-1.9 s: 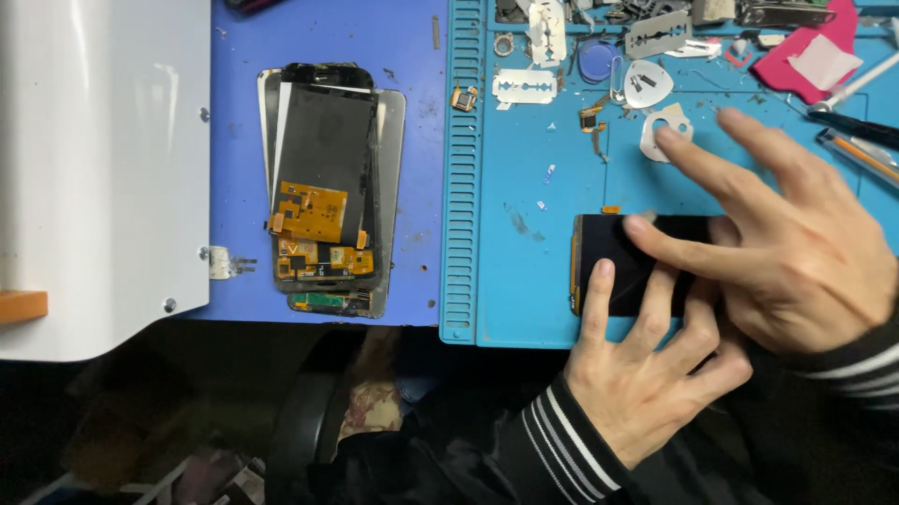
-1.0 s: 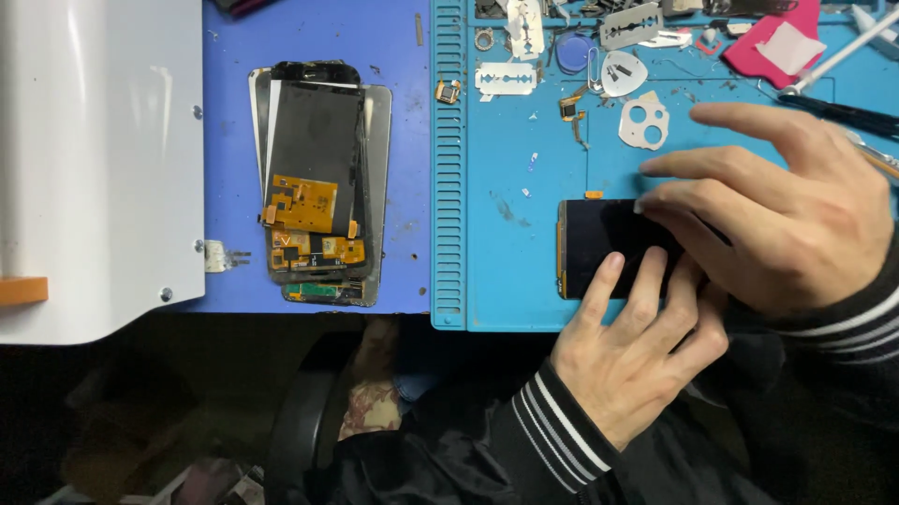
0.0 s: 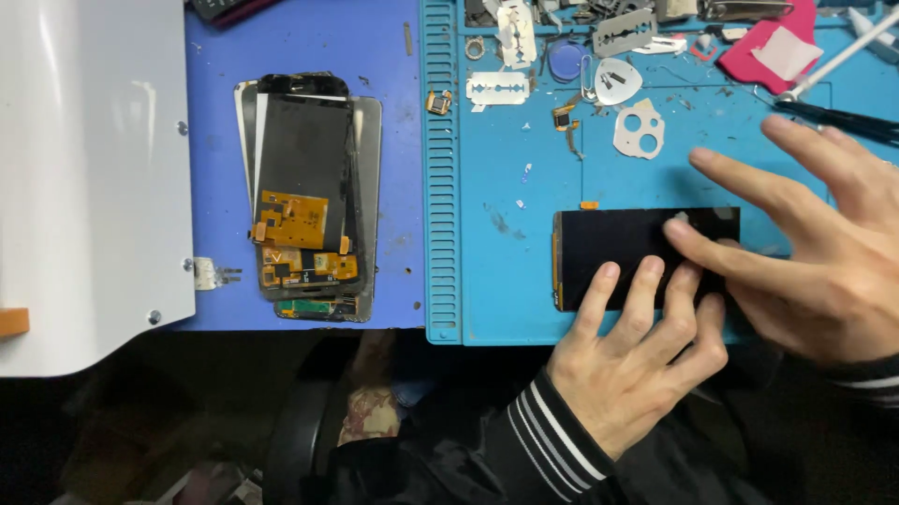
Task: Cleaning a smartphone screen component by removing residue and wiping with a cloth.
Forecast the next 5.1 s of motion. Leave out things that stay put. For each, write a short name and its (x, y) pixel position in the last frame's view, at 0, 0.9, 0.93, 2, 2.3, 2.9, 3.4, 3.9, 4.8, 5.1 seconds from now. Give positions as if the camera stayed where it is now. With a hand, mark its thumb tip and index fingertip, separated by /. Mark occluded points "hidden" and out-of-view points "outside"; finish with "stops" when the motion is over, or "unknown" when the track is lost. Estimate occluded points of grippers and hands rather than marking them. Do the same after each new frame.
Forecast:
small grey wad of glue residue: (680, 219) (641, 216) (646, 223) (651, 212) (651, 221) (668, 259) (648, 223) (667, 240) (655, 235) (669, 232)
left hand: (708, 326)/(715, 305) (695, 327)/(709, 307) (696, 327)/(709, 308) (692, 323)/(702, 313) (694, 328)/(704, 316) (696, 340)/(716, 302) (701, 346)/(716, 299) (714, 334)/(699, 319) (694, 332)/(698, 316) (703, 333)/(705, 313)
right hand: (719, 249)/(673, 227) (736, 220)/(637, 215) (737, 218)/(639, 215) (712, 234)/(636, 210) (692, 241)/(659, 212) (730, 294)/(680, 253) (699, 346)/(648, 217) (706, 319)/(665, 240) (671, 294)/(662, 220) (689, 285)/(680, 220)

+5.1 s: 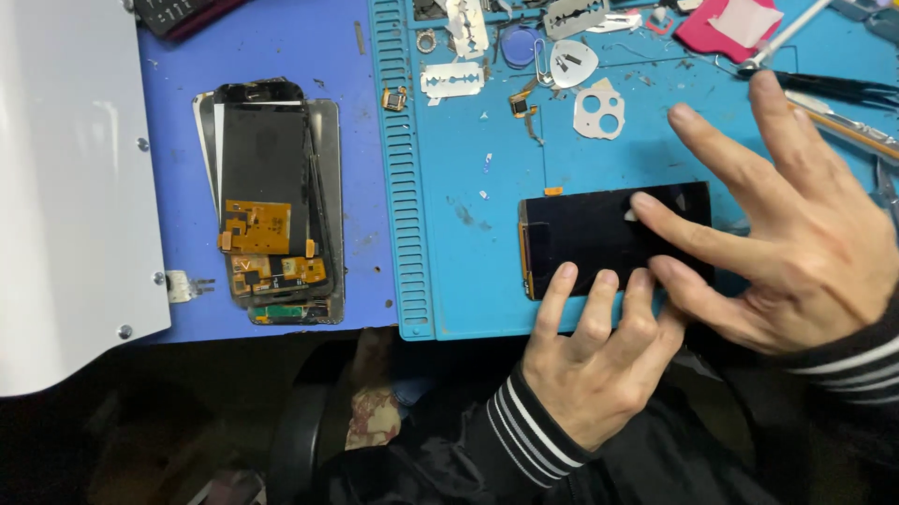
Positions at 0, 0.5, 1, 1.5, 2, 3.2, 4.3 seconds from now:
small grey wad of glue residue: (631, 215) (627, 221) (671, 241) (635, 225) (638, 221) (624, 237) (643, 237)
left hand: (668, 313)/(672, 292) (670, 307)/(673, 292) (673, 313)/(686, 284) (659, 306)/(659, 302) (660, 314)/(670, 294) (672, 323)/(688, 300) (658, 319)/(683, 298)
right hand: (655, 265)/(640, 201) (633, 236)/(638, 209) (710, 281)/(684, 232) (650, 295)/(624, 187) (659, 281)/(647, 190) (706, 242)/(629, 232) (695, 229)/(611, 227)

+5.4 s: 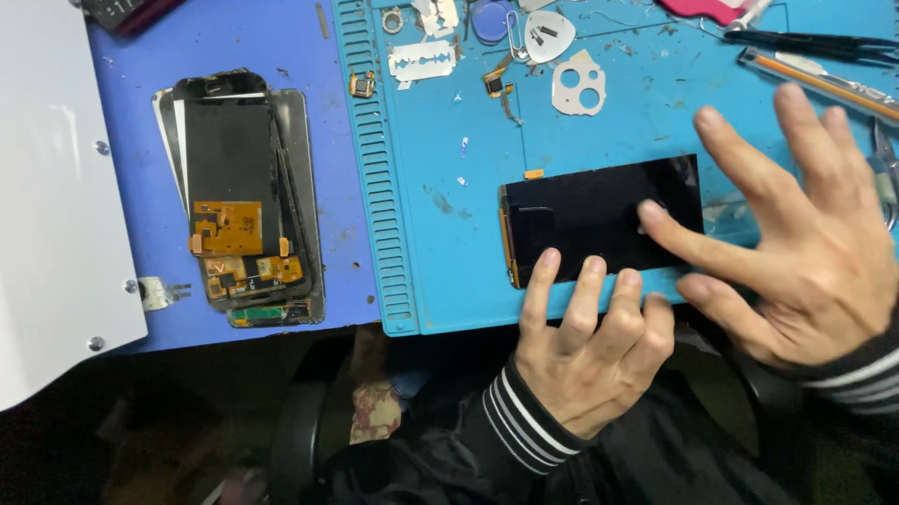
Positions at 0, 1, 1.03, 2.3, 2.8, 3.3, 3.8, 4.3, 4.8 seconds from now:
small grey wad of glue residue: (643, 227) (666, 238) (672, 238) (658, 243) (634, 234) (672, 233) (612, 249) (626, 247) (625, 247)
left hand: (659, 303)/(653, 299) (637, 305)/(641, 304) (634, 307)/(635, 311) (622, 309)/(603, 326) (621, 316)/(605, 325) (578, 307)/(585, 294) (567, 305)/(582, 280) (574, 305)/(580, 283) (566, 313)/(577, 286)
right hand: (691, 290)/(649, 209) (706, 242)/(675, 223) (715, 243)/(681, 227) (710, 299)/(662, 247) (654, 303)/(615, 243) (688, 229)/(682, 223) (639, 312)/(594, 261) (667, 306)/(624, 263) (666, 303)/(619, 265)

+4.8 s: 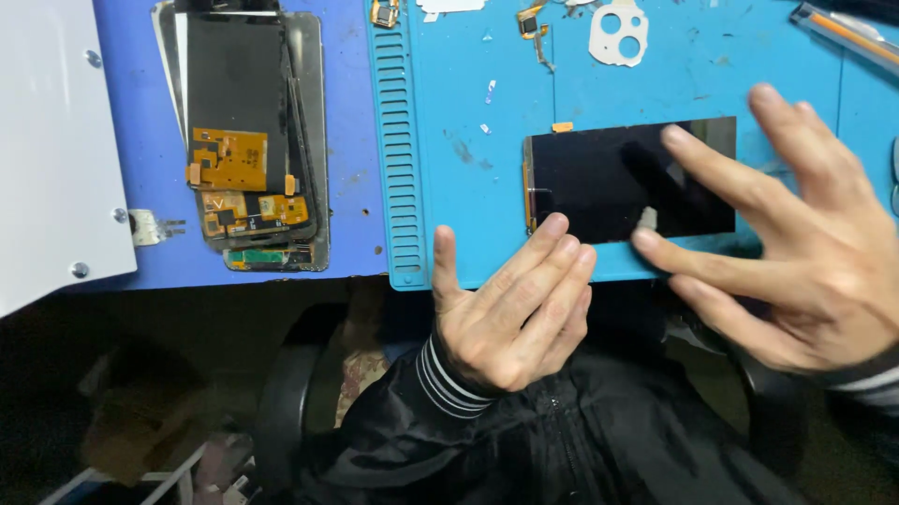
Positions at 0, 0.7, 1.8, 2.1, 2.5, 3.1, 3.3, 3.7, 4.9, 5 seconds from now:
black smartphone screen panel: (632, 181) (632, 181) (632, 181) (632, 181) (632, 181) (632, 181) (632, 181) (632, 181) (734, 148) (729, 134)
small grey wad of glue residue: (648, 220) (636, 233) (613, 232) (621, 233) (631, 248) (659, 268) (764, 258) hidden hidden hidden
left hand: (581, 284)/(594, 257) (571, 275)/(590, 255) (570, 289)/(591, 259) (567, 287)/(594, 258) (570, 290)/(593, 262) (613, 296)/(612, 251) (657, 312)/(635, 245) (685, 326)/(661, 247) (766, 257)/(815, 50) (748, 253)/(802, 45)
right hand: (686, 280)/(639, 239) (679, 279)/(630, 242) (647, 298)/(590, 240) (659, 287)/(600, 243) (694, 295)/(637, 248) (696, 282)/(684, 268) (773, 266)/(791, 249) outside unknown

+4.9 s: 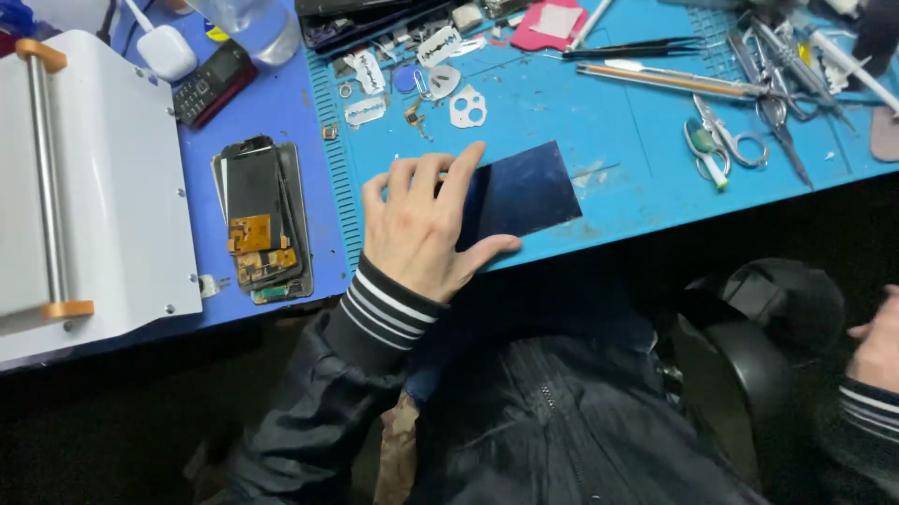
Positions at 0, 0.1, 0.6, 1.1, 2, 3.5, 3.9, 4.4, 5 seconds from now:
black smartphone screen panel: (515, 195) (506, 189) (478, 229) (435, 241) (417, 238) (438, 250) (443, 254) (526, 201) (478, 248)
left hand: (524, 239)/(475, 148) (515, 239)/(466, 148) (426, 220)/(405, 227) (394, 213)/(388, 197) (365, 217)/(366, 217) (387, 221)/(403, 201) (394, 223)/(406, 199) (371, 217)/(386, 181) (367, 215)/(395, 182)

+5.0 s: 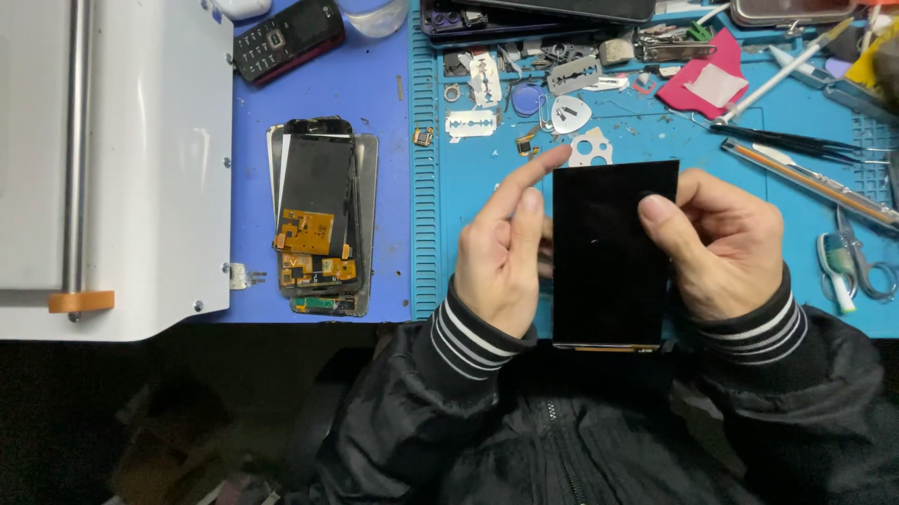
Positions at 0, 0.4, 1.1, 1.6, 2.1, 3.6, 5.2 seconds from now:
black smartphone screen panel: (612, 255) (674, 179) (571, 248) (571, 268) (571, 268) (567, 267) (568, 245)
left hand: (542, 194)/(571, 155) (615, 254)/(587, 190) (528, 193)/(517, 191) (564, 205)/(548, 193) (563, 209)/(537, 202) (558, 204)/(533, 193) (573, 214)/(556, 170)
right hand: (648, 200)/(661, 231) (713, 163)/(754, 163) (699, 247)/(612, 251) (616, 210)/(619, 219) (626, 196)/(620, 227) (616, 218)/(616, 235) outside/(863, 285)

